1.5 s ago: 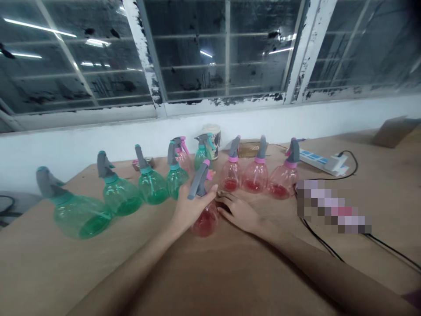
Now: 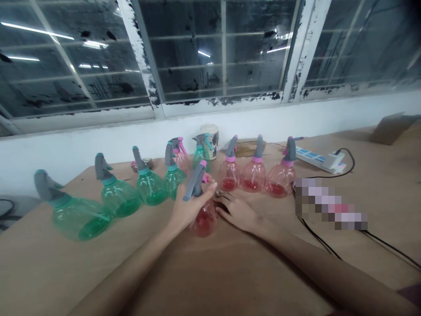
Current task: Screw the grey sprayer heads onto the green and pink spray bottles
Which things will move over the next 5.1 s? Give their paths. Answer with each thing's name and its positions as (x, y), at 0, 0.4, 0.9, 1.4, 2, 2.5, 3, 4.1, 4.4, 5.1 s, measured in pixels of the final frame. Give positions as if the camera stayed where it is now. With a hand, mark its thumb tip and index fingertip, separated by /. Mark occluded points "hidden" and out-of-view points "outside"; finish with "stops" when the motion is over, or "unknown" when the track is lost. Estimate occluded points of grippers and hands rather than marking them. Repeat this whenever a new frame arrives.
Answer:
pink spray bottle with grey sprayer head: (202, 207) (201, 196) (202, 173) stops
pink spray bottle with grey sprayer head: (230, 168) (230, 168) (230, 168) (230, 168) (230, 168) (229, 170) (230, 185) (211, 223) (213, 220) (216, 213)
left hand: (213, 185)/(210, 182) (205, 176)/(204, 167) (210, 155)/(200, 149) (208, 175)/(189, 158) (207, 241)/(207, 222) (206, 240)/(204, 224) (214, 208)/(207, 193) (218, 202)/(225, 194) (219, 198)/(223, 195) (223, 193)/(227, 184)
right hand: (218, 209)/(214, 200) (219, 206)/(215, 202) (221, 204)/(218, 201) (226, 190)/(226, 186) (222, 166)/(236, 163) (224, 167)/(236, 163) (226, 186)/(239, 178) (235, 208)/(232, 204) (230, 211)/(227, 200) (231, 208)/(227, 200)

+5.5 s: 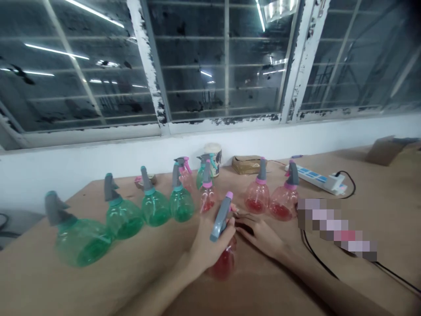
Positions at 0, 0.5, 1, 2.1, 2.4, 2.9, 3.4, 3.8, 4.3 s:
pink spray bottle with grey sprayer head: (222, 246) (220, 244) (222, 242) (222, 232) (221, 231) (220, 233) (220, 227) stops
left hand: (231, 221)/(235, 212) (229, 221)/(234, 212) (234, 221)/(232, 224) (229, 218)/(233, 203) (228, 218)/(232, 207) (234, 216)/(232, 210) (229, 212)/(227, 199) stops

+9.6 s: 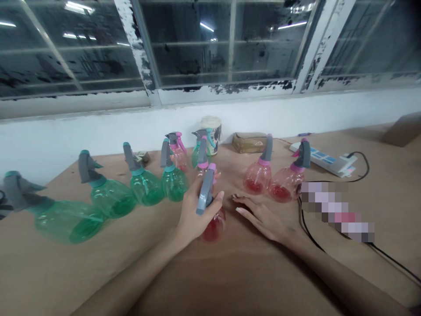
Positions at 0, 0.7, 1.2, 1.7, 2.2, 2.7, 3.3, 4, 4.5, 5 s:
pink spray bottle with grey sprayer head: hidden (209, 214) (210, 211) (212, 209) (231, 177) (232, 166) stops
pink spray bottle with grey sprayer head: (261, 171) (261, 171) (261, 171) (261, 171) (261, 171) (260, 168) (258, 172) (228, 219) (196, 236) (195, 226)
right hand: (240, 211)/(232, 201) (240, 212)/(233, 202) (241, 211)/(233, 202) (241, 212)/(232, 202) (257, 191)/(253, 187) (264, 178)/(272, 161) (254, 171)/(268, 154) (225, 247)/(233, 214) (212, 282)/(218, 226) (286, 180)/(299, 167)

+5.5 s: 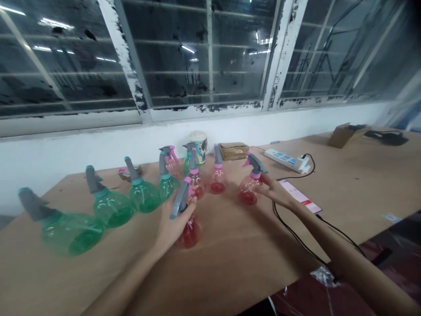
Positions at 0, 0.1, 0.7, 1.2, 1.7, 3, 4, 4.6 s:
right hand: (253, 187)/(252, 175) (254, 189)/(251, 176) (231, 221)/(229, 220) (202, 212)/(200, 212) (202, 217)/(198, 210) stops

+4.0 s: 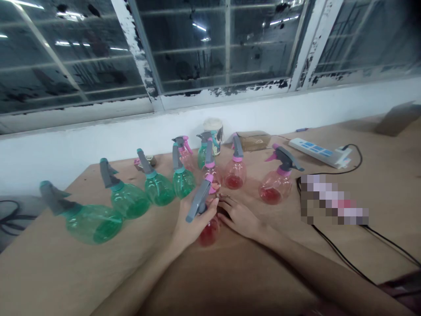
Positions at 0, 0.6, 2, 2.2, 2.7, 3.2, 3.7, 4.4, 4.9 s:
left hand: (215, 202)/(214, 191) (213, 200)/(214, 191) (214, 200)/(214, 190) (214, 201)/(214, 191) (216, 202)/(214, 197) (216, 203)/(214, 195) (213, 202)/(212, 195) (208, 205)/(212, 194) (217, 201)/(211, 200)

